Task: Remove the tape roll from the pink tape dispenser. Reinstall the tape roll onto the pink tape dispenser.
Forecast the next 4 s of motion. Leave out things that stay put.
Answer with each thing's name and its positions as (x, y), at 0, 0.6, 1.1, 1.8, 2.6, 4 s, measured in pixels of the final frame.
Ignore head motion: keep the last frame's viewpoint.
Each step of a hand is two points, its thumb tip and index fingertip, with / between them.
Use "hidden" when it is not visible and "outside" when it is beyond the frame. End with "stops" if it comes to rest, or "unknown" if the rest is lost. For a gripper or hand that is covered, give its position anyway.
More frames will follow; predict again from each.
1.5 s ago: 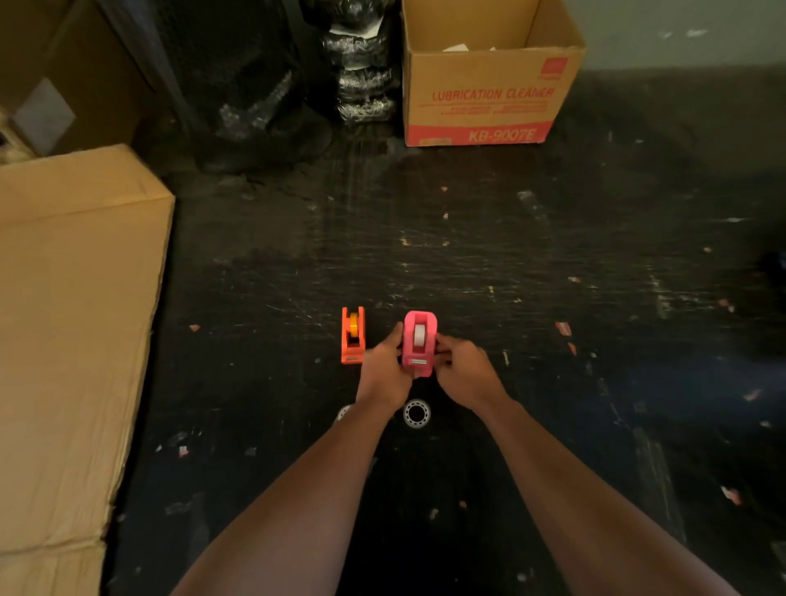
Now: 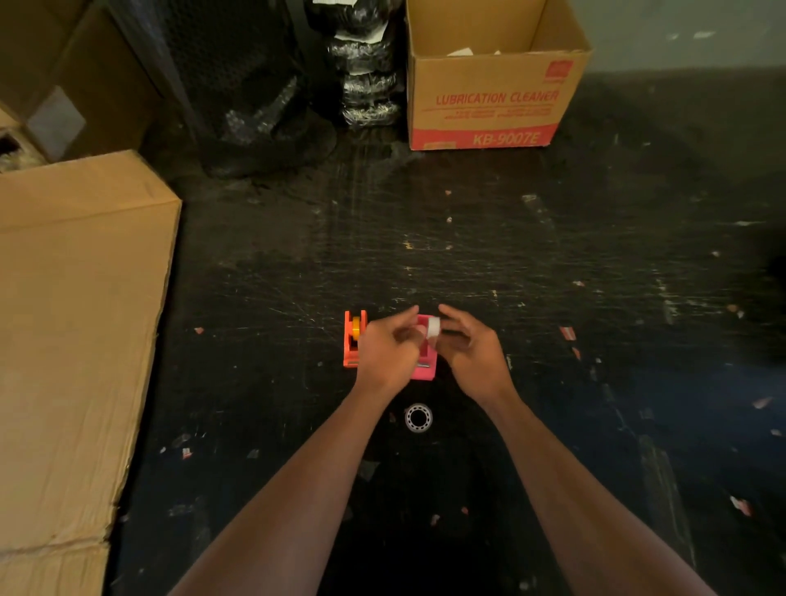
clear tape roll with white core: (434, 326) (441, 328) (474, 397) stops
clear tape roll with white core: (419, 418) (419, 418) (419, 418) (434, 368) (436, 317) (431, 319)
left hand: (414, 332)/(412, 307) (419, 338)/(423, 318) (417, 337)/(417, 316) stops
right hand: (433, 345)/(438, 311) (440, 343)/(449, 319) (462, 403)/(472, 363) (432, 384)/(421, 354) (438, 328)/(438, 304) (431, 332)/(432, 295)

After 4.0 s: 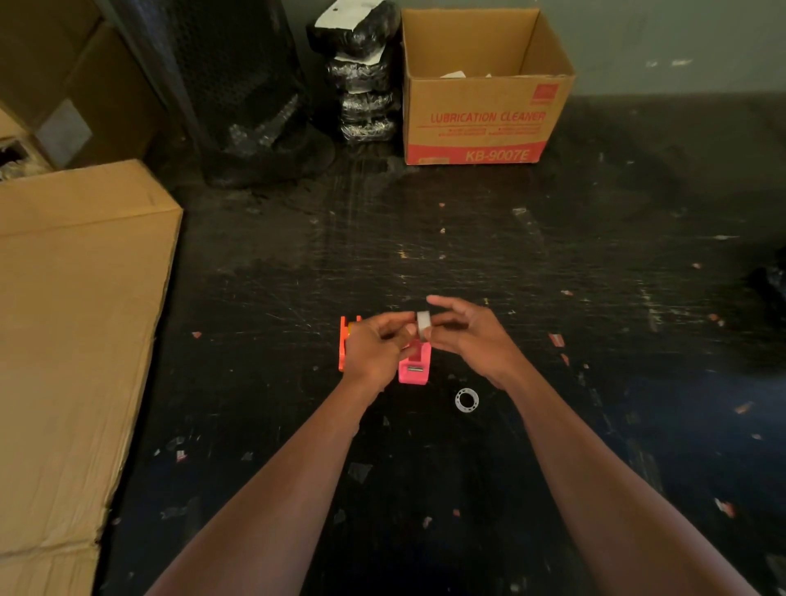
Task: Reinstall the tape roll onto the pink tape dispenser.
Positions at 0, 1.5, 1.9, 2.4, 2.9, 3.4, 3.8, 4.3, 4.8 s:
clear tape roll with white core: (424, 323) (418, 341) stops
left hand: (407, 333)/(412, 317) (409, 378)/(402, 343) (406, 363)/(407, 344) (416, 353)/(412, 349) (411, 343)/(410, 344) stops
right hand: (424, 335)/(425, 300) (422, 352)/(420, 323) (425, 337)/(418, 326) (430, 334)/(420, 326) (431, 340)/(419, 326) (430, 347)/(419, 332) stops

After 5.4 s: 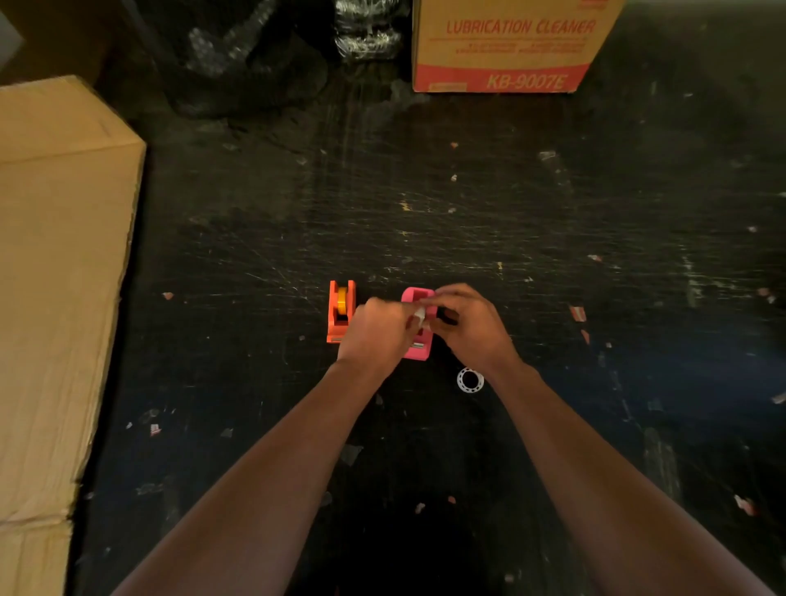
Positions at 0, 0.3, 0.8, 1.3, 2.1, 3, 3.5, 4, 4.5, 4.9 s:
left hand: (420, 312)/(420, 310) (413, 320)/(413, 316) (397, 325)/(410, 312) (401, 319)/(419, 307) (418, 314)/(416, 311) (425, 311)/(418, 314) (408, 322)/(413, 306) (420, 311)/(421, 302) (413, 319)/(422, 308) (406, 322)/(424, 307)

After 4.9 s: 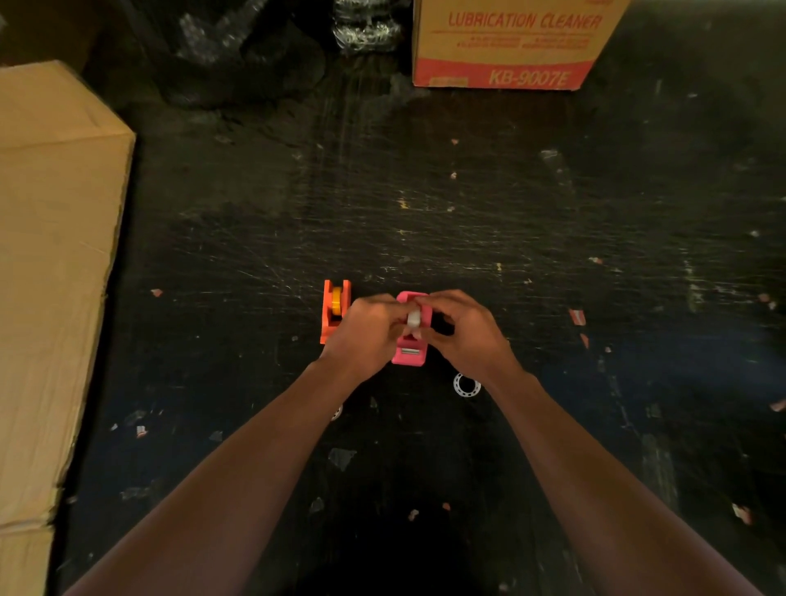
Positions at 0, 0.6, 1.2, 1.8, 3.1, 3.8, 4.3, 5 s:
left hand: (402, 324)/(421, 308) (400, 329)/(417, 303) (402, 325)/(413, 313) (401, 337)/(412, 325) (395, 369)/(409, 352) (395, 357)/(412, 340) (394, 362)/(412, 343) (402, 369)/(421, 352)
right hand: (417, 332)/(414, 300) (418, 331)/(414, 302) (419, 335)/(416, 302) (427, 324)/(415, 300) (429, 322)/(420, 290) (416, 316)/(408, 303) (418, 327)/(409, 303) (422, 317)/(409, 293)

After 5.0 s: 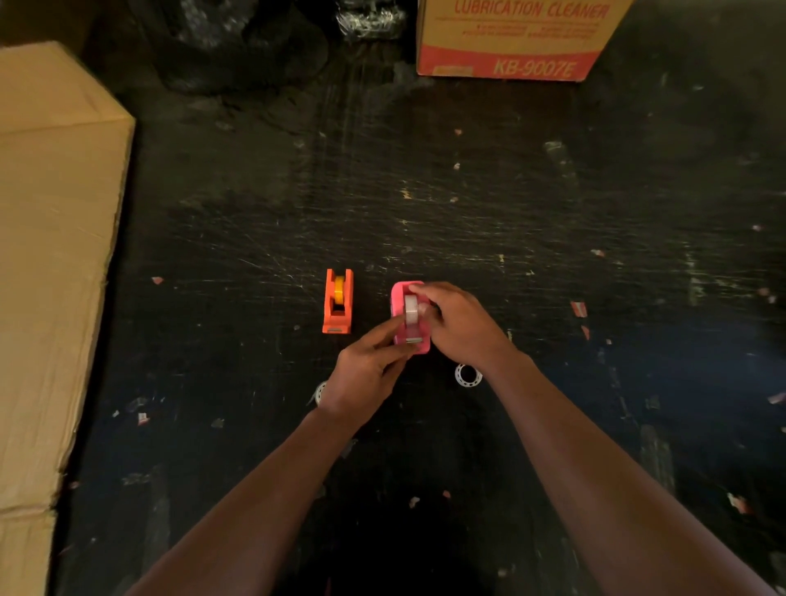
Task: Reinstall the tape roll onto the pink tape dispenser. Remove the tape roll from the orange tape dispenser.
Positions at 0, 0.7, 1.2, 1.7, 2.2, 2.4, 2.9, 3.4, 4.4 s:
pink tape dispenser: (410, 317) (412, 318) (415, 281) stops
clear tape roll with white core: (411, 307) (412, 308) (415, 271) stops
orange tape dispenser body: (338, 301) (338, 301) (338, 301) (338, 301) (314, 307) (297, 314) (163, 492) outside (208, 474)
orange dispenser side cover: (328, 299) (328, 299) (328, 299) (328, 299) (307, 304) (291, 311) (174, 458) (117, 543) (196, 409)
yellow tape roll: (339, 289) (339, 289) (339, 289) (338, 289) (338, 290) (330, 293) (285, 357) (272, 388) (309, 362)
left hand: (405, 358)/(424, 342) (383, 325)/(391, 300) (388, 289)/(397, 265) (369, 277)/(371, 250) (318, 307)/(320, 285) (316, 315)/(324, 291) (265, 378)/(269, 356) (254, 407)/(263, 356) (250, 365)/(247, 315)
right hand: (425, 307)/(412, 283) (434, 320)/(424, 302) (441, 288)/(429, 262) (439, 281)/(437, 256) (349, 320)/(334, 299) (346, 322)/(335, 300) (294, 367)/(295, 363) (274, 413)/(299, 335) (316, 377)/(332, 323)

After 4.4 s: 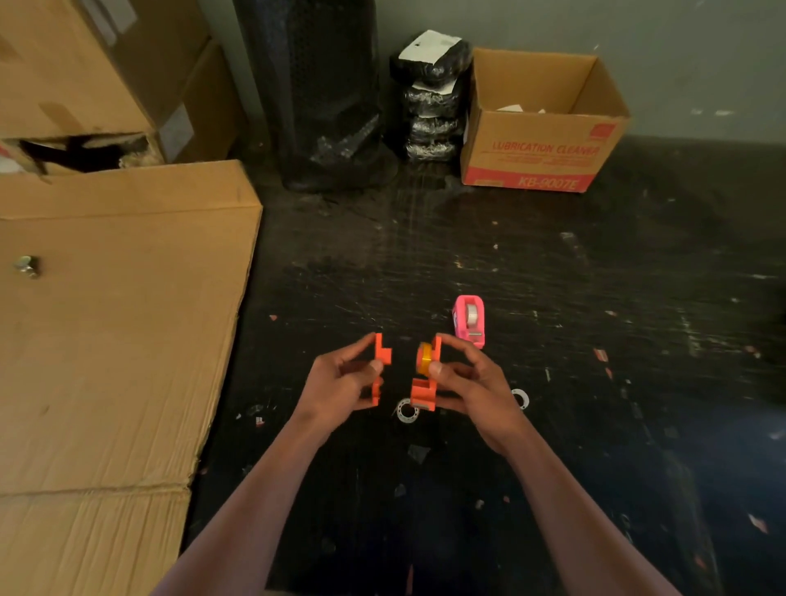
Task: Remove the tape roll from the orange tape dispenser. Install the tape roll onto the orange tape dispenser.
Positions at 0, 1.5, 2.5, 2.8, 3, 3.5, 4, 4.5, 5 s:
orange tape dispenser body: (429, 374) (431, 419) (472, 410) (474, 396) (469, 396) (446, 405) (439, 407) (428, 403) (425, 402)
orange dispenser side cover: (379, 367) (365, 425) stops
yellow tape roll: (425, 359) (370, 433) (369, 452) (369, 458) stops
clear tape roll with white core: (408, 410) (408, 410) (411, 410) (423, 390) (416, 376) (404, 371) (415, 374) (419, 370) (422, 373)
left hand: (378, 364)/(372, 332) (376, 441)/(377, 416) (412, 421)/(406, 394) (433, 404)/(421, 377) (435, 389)/(423, 356) (407, 369)/(416, 348) (417, 364)/(424, 354) (424, 360)/(428, 350) (397, 360)/(398, 354)
right hand: (428, 370)/(434, 338) (435, 399)/(441, 364) (468, 400)/(472, 366) (468, 386)/(472, 356) (461, 382)/(466, 350) (443, 383)/(450, 344) (437, 382)/(440, 337) (437, 368)/(430, 339) (434, 376)/(431, 346)

